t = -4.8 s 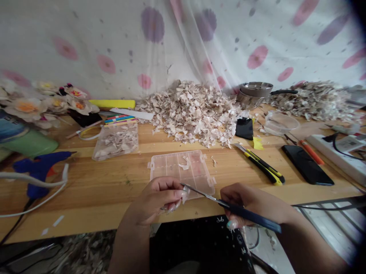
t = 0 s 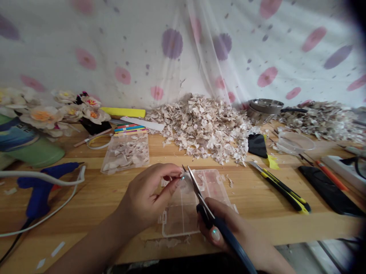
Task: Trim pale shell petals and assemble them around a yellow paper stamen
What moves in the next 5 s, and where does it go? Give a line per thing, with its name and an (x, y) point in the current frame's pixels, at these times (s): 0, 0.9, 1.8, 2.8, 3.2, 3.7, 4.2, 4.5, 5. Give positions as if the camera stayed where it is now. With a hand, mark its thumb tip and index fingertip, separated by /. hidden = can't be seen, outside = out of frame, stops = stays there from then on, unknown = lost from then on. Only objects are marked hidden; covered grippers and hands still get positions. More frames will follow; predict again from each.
blue-handled scissors: (208, 212) (220, 216) (213, 188) (224, 186) (230, 207) (198, 204) (223, 210) (225, 205) (224, 211)
pale shell petal: (186, 181) (183, 185) (192, 207) (196, 180) (184, 168) (183, 169) (189, 182) (201, 209) (172, 177)
left hand: (175, 179)/(181, 172) (178, 182)/(177, 174) (192, 199)/(199, 186) (193, 186)/(197, 188) (178, 176)/(180, 174) (176, 179)/(180, 177) (186, 187)/(187, 193) (200, 211)/(199, 219) (166, 177)/(173, 183)
right hand: (204, 236)/(204, 228) (215, 236)/(222, 233) (197, 198)/(206, 194) (207, 189)/(212, 188) (232, 232)/(207, 207) (188, 222)/(189, 211) (214, 222)/(209, 216) (204, 208)/(210, 205) (207, 240)/(201, 211)

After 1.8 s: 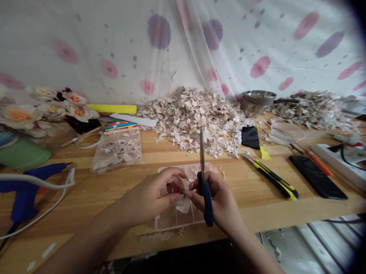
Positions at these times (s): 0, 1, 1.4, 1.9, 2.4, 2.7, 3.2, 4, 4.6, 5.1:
blue-handled scissors: (204, 181) (214, 179) (218, 199) (188, 197) (212, 202) (215, 197) (212, 203) (177, 214) (182, 214) (191, 213)
pale shell petal: (184, 201) (188, 175) (174, 163) (173, 164) (178, 177) (192, 203) (160, 172) (161, 177) stops
left hand: (182, 193)/(189, 180) (183, 180)/(188, 182) (168, 171)/(170, 169) (164, 174)/(169, 172) (174, 182)/(176, 188) (190, 205)/(189, 212) (153, 173)/(161, 178) (151, 183)/(158, 182) (154, 179)/(161, 181) (156, 176)/(160, 184)
right hand: (186, 191)/(196, 187) (197, 182)/(203, 182) (218, 223)/(197, 200) (176, 216)/(179, 205) (202, 214)/(199, 208) (194, 201)/(201, 197) (194, 232)/(191, 205) (161, 258)/(163, 228) (170, 237)/(178, 230) (180, 239)/(191, 233)

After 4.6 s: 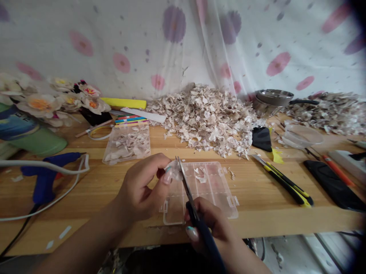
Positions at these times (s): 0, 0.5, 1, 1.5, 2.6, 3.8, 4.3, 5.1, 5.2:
blue-handled scissors: (194, 211) (202, 210) (224, 207) (221, 190) (218, 214) (230, 205) (211, 195) (226, 210) (218, 211)
pale shell petal: (174, 170) (175, 172) (181, 178) (195, 194) (185, 171) (189, 188) (196, 196) (181, 177) (181, 177)
left hand: (168, 174)/(175, 176) (170, 171)/(174, 179) (177, 175)/(178, 186) (196, 189)/(195, 198) (179, 171)/(181, 174) (188, 187)/(186, 189) (197, 195)/(196, 198) (179, 176)/(179, 187) (178, 178)/(179, 188)
right hand: (183, 232)/(189, 226) (192, 235)/(201, 230) (213, 222)/(222, 224) (202, 195)/(209, 192) (218, 240)/(221, 233) (224, 221)/(225, 219) (198, 199)/(204, 202) (219, 240)/(215, 215) (210, 239)/(213, 220)

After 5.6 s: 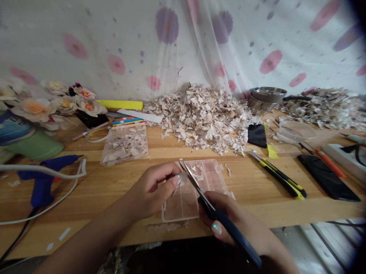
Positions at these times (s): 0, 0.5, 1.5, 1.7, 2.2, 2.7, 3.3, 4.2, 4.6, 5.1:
blue-handled scissors: (209, 206) (209, 204) (209, 205) (211, 205) (219, 206) (217, 196) (211, 185) (201, 199) stops
pale shell petal: (181, 180) (181, 180) (180, 179) (180, 180) (182, 181) (187, 193) (193, 187) (173, 167) stops
left hand: (178, 177)/(176, 188) (179, 177)/(176, 188) (180, 177)/(176, 188) (181, 176)/(176, 188) (182, 178)/(175, 190) (186, 189)/(183, 199) (192, 187)/(193, 196) (174, 173)/(178, 172) (173, 176)/(179, 176) (173, 175)/(176, 176)
right hand: (209, 230)/(207, 221) (207, 226)/(208, 218) (206, 225)/(209, 220) (207, 224)/(213, 221) (214, 227)/(224, 223) (204, 209)/(211, 207) (195, 190)/(200, 190) (192, 222)/(196, 210) (186, 222)/(190, 210) (192, 217)/(193, 214)

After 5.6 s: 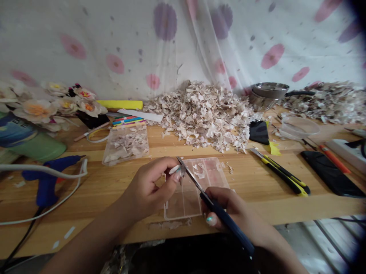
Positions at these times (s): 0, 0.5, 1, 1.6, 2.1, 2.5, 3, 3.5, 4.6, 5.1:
blue-handled scissors: (208, 201) (224, 204) (247, 185) (256, 176) stops
pale shell petal: (176, 170) (182, 174) (183, 166) (157, 141) (129, 135) hidden hidden hidden hidden hidden
left hand: (177, 174)/(180, 178) (185, 179)/(185, 188) (184, 169)/(186, 179) (158, 139)/(163, 144) (131, 133)/(133, 136) (120, 132)/(125, 130) (178, 119)/(180, 118) (181, 130)/(185, 131) (191, 135)/(194, 133) (188, 128)/(190, 129)
right hand: (203, 219)/(208, 216) (219, 220)/(228, 218) (238, 190)/(240, 196) (243, 175)/(246, 186) (239, 178)/(245, 188) stops

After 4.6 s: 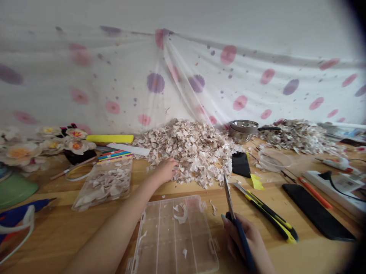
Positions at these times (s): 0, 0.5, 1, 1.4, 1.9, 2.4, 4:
blue-handled scissors: (233, 219) (233, 218) (234, 219) (233, 219) (233, 219) (232, 217) (242, 208)
left hand: (175, 169)/(179, 167) (172, 163)/(175, 164) (175, 158)/(172, 159) (173, 158)/(169, 154) (187, 167)/(190, 164) (191, 165)/(194, 161) (186, 163)/(188, 162)
right hand: (218, 219)/(227, 232) (217, 221)/(227, 231) (218, 221)/(228, 231) (218, 221)/(228, 231) (217, 221)/(227, 230) (216, 221)/(225, 230) (239, 215)/(239, 213)

